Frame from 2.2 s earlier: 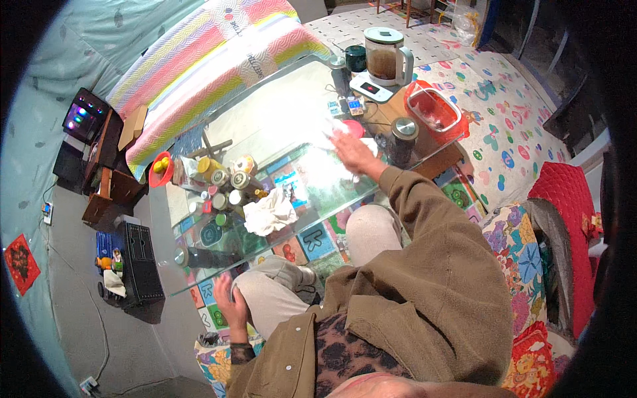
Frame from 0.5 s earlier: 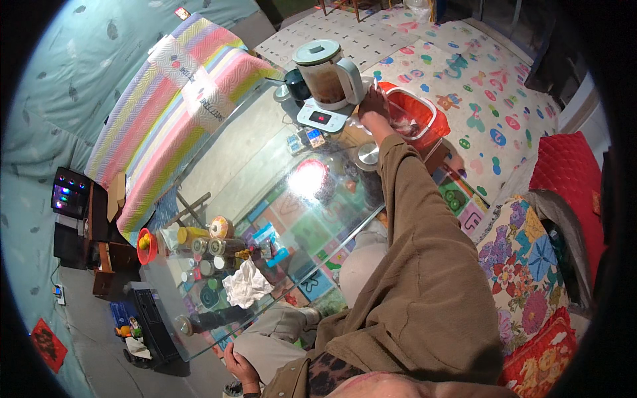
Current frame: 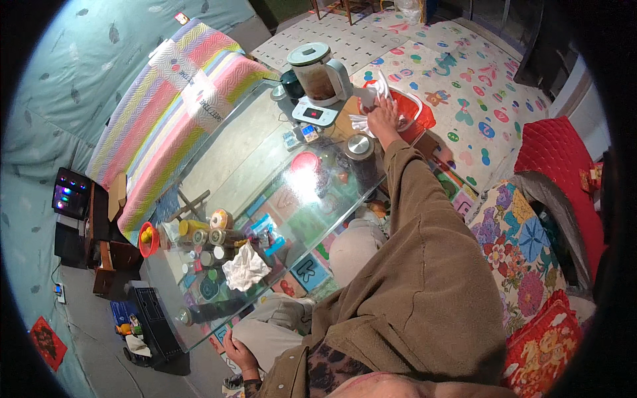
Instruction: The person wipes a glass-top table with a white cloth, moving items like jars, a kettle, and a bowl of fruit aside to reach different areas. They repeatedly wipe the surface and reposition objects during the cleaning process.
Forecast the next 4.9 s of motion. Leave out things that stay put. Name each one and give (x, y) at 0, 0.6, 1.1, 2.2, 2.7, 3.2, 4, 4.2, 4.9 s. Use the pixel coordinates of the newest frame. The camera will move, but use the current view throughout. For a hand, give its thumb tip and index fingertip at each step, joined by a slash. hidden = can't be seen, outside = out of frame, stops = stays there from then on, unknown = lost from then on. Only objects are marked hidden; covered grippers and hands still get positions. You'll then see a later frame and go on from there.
white wiping cloth: (376, 106) (408, 119) (404, 128) (383, 113) (373, 95) (395, 120) (379, 103) (376, 105) (404, 127)
right hand: (371, 110)/(377, 97) (407, 127)/(416, 116) (413, 120)/(413, 127) (385, 120)/(381, 112) (358, 96)/(355, 90) (397, 128)/(393, 123) (359, 82)/(361, 88) (359, 85)/(358, 93) (394, 106)/(394, 120)

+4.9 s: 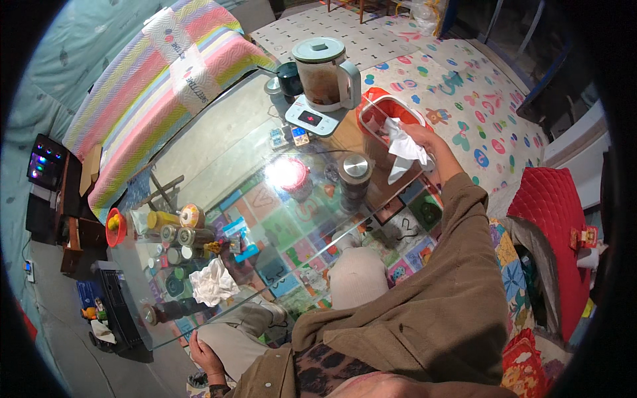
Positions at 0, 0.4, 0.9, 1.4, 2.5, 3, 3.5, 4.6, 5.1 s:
white wiping cloth: (403, 146) (378, 117) (376, 122) (411, 156) (369, 102) (399, 134) (383, 124) (387, 133) (397, 141)
right hand: (398, 122)/(394, 136) (371, 92)/(368, 99) (372, 101)/(372, 111) (409, 129)/(407, 139) (364, 114)/(362, 106) (415, 139)/(411, 130) (380, 110)/(377, 112) (389, 115)/(389, 120) (395, 125)/(393, 128)

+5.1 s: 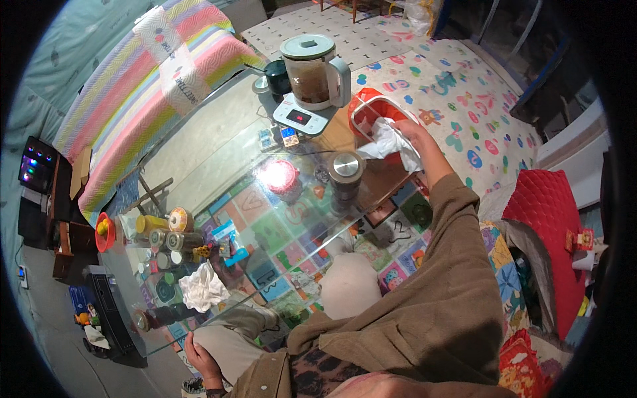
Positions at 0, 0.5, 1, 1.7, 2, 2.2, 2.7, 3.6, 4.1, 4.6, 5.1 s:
white wiping cloth: (389, 142) (366, 82) (357, 90) hidden hidden hidden (306, 191) (272, 200) (235, 239) (247, 198) (231, 262)
glass electric kettle with pale blue base: (310, 78) (310, 78) (313, 79) (334, 99) (348, 103) (344, 102) stops
crumpled off-white rag: (203, 288) (203, 288) (203, 288) (203, 288) (203, 288) (203, 288) (203, 288) (198, 289) (177, 270) (167, 273) (163, 283)
left hand: (195, 344)/(190, 335) (195, 321)/(187, 306) (276, 134)/(266, 123) (290, 133)/(282, 122) (303, 144)/(295, 131) (298, 156)/(290, 140) (206, 341)/(207, 321) (219, 300)/(212, 286) (190, 274)/(189, 267) (162, 278)/(158, 269) (166, 267)/(163, 259)
right hand: (387, 125)/(385, 129) (365, 79)/(369, 84) (346, 78)/(340, 78) (373, 106)/(372, 109) (384, 113)/(380, 115) (388, 135)/(387, 136) (319, 205)/(309, 190) (276, 193)/(273, 170) (242, 264)/(232, 242) (240, 214)/(241, 186) (251, 270)/(240, 255)

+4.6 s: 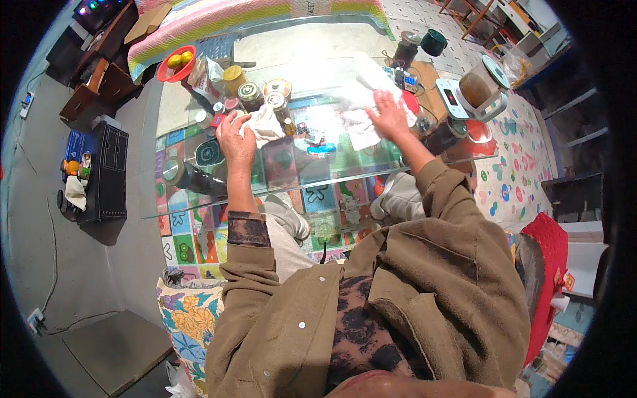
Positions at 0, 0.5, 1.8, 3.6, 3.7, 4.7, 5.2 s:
white wiping cloth: (373, 103) (336, 146) (388, 137) (206, 187) (211, 183) (359, 136) (303, 117)
crumpled off-white rag: (255, 125) (246, 132) (254, 127) (254, 127) (254, 127) (229, 124) (221, 132)
left hand: (246, 128)/(246, 117) (266, 115)/(268, 107) (228, 129)/(229, 122) (270, 173)/(271, 166) (272, 173)/(274, 166) (241, 139)/(244, 127) (235, 132)/(239, 123)
right hand: (361, 112)/(371, 92) (352, 162)/(348, 144) (405, 153)/(397, 139) (223, 197)/(214, 193) (229, 195)/(219, 191) (361, 171)/(360, 142) (289, 127)/(287, 111)

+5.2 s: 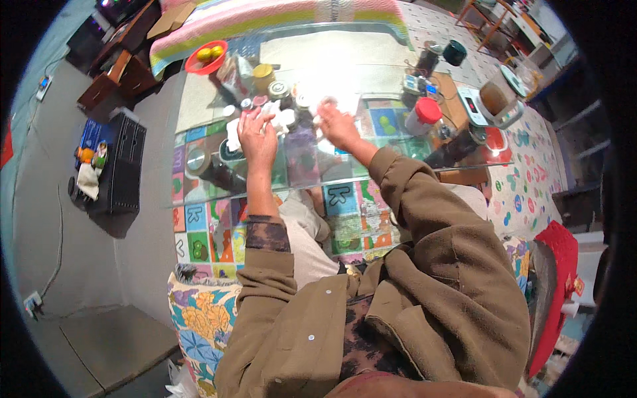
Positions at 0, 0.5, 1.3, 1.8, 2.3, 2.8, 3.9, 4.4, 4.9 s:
white wiping cloth: (333, 116) (439, 112) (418, 80) (478, 81) (480, 86) (440, 76) (317, 33) (422, 58) (336, 88)
left hand: (267, 125)/(272, 116) (340, 138)/(351, 129) (364, 137)/(374, 129) (353, 139)/(362, 131) (345, 137)/(353, 129) (365, 130)/(372, 124) (344, 138)/(350, 128) (356, 147)/(365, 133) (361, 128)/(367, 121)
right hand: (319, 125)/(317, 110) (421, 126)/(423, 112) (408, 90)/(407, 77) (464, 76)/(474, 76) (468, 76)/(482, 84) (429, 72)/(438, 71) (313, 41)/(312, 37) (419, 66)/(418, 57) (341, 109)/(330, 95)

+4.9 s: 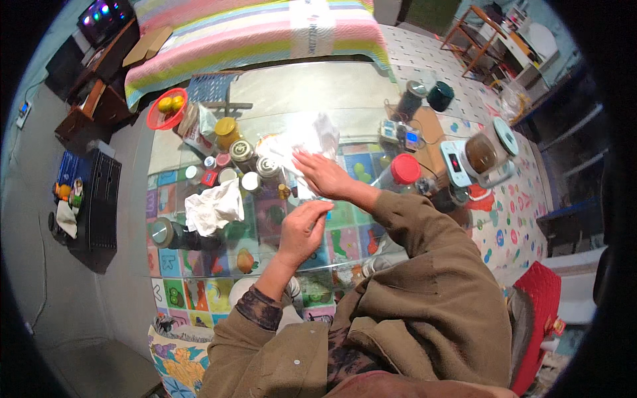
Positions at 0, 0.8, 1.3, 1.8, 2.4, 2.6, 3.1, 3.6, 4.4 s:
white wiping cloth: (303, 149) (351, 165) (351, 165) (351, 165) (391, 149) (399, 125) (392, 122) (387, 167) (391, 147)
dark green mug: (440, 97) (436, 98) (367, 94) (336, 101) stops
left hand: (323, 214)/(330, 206) (315, 213)/(321, 205) (321, 212)/(327, 203) (325, 205)/(330, 197) (320, 207)/(326, 200) (315, 209)/(320, 202) (299, 258)/(290, 262) unknown
right hand: (307, 175)/(295, 160) (426, 90)/(447, 80) (361, 98)/(367, 76) (342, 147)/(346, 113) (388, 174)/(386, 155) (393, 139)/(396, 123) (386, 138)/(391, 124) (380, 189)/(386, 170) (386, 162)/(391, 145)

